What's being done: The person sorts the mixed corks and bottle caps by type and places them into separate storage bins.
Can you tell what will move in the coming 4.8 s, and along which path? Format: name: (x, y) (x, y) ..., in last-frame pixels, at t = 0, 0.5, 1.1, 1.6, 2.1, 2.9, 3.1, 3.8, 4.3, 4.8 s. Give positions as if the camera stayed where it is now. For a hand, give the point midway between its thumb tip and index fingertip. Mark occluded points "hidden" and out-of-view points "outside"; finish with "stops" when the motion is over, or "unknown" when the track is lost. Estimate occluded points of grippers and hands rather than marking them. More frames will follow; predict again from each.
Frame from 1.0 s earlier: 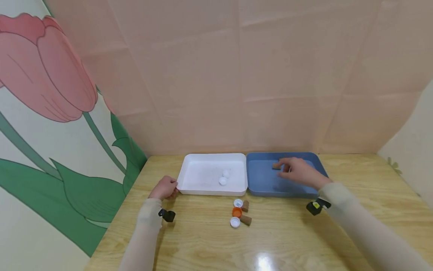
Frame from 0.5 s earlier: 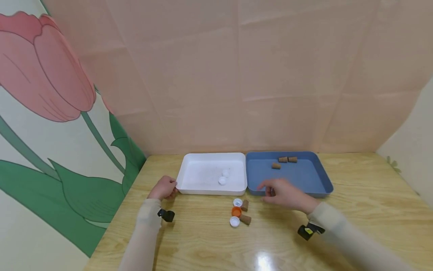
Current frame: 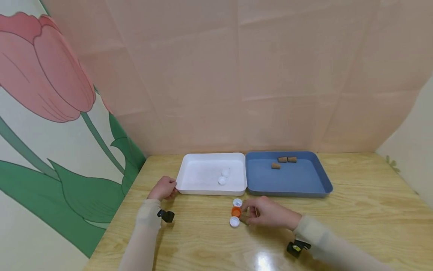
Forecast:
white bottle cap: (234, 221) (234, 221) (234, 221) (232, 219) (230, 217) (225, 194) (225, 189) (217, 171) stops
right hand: (252, 217) (245, 223) (243, 224) (240, 222) (238, 220) (233, 197) (232, 191) (224, 173) stops

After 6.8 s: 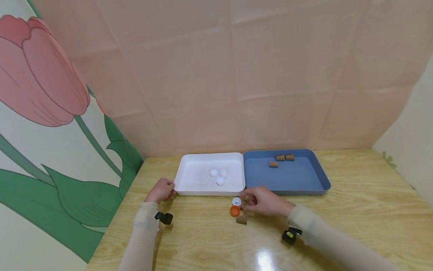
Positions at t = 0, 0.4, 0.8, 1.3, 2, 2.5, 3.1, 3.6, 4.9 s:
brown cork: (244, 205) (244, 205) (243, 204) (245, 204) (256, 199) (268, 185) (281, 170) (287, 163) (292, 163)
right hand: (249, 205) (251, 206) (250, 206) (252, 206) (263, 201) (276, 185) (289, 171) (294, 165) (300, 164)

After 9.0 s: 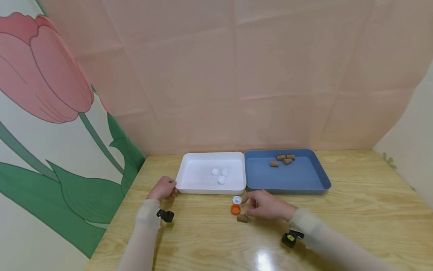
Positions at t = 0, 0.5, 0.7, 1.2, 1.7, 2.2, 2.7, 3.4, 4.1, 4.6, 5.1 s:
orange bottle cap: (235, 209) (234, 210) (234, 210) (234, 211) (233, 211) (230, 203) (222, 187) (214, 172) (210, 175) stops
left hand: (184, 186) (185, 184) (186, 177) (195, 180) stops
right hand: (251, 209) (245, 213) (244, 213) (241, 213) (240, 212) (237, 205) (228, 189) (221, 175) (217, 177) stops

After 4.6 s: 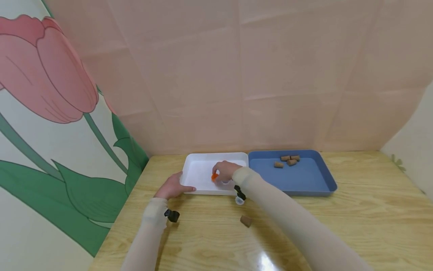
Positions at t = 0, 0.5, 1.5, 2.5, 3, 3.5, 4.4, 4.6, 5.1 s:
brown cork: (246, 221) (246, 221) (246, 221) (246, 221) (246, 219) (247, 217) (265, 180) (268, 172) (276, 159)
right hand: (222, 179) (221, 178) (245, 206) (254, 221) (252, 223) (254, 221) (270, 183) (275, 174) (282, 162)

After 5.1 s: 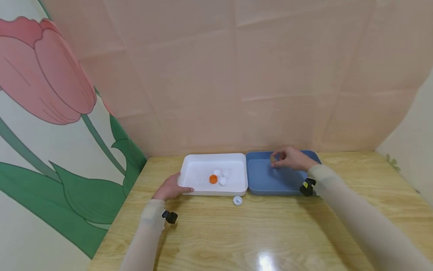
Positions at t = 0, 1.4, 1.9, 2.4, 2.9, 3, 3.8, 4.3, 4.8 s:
right hand: (279, 162) (280, 162) (281, 163) (282, 163) (278, 160) (277, 158) (260, 186) (248, 204) (245, 206)

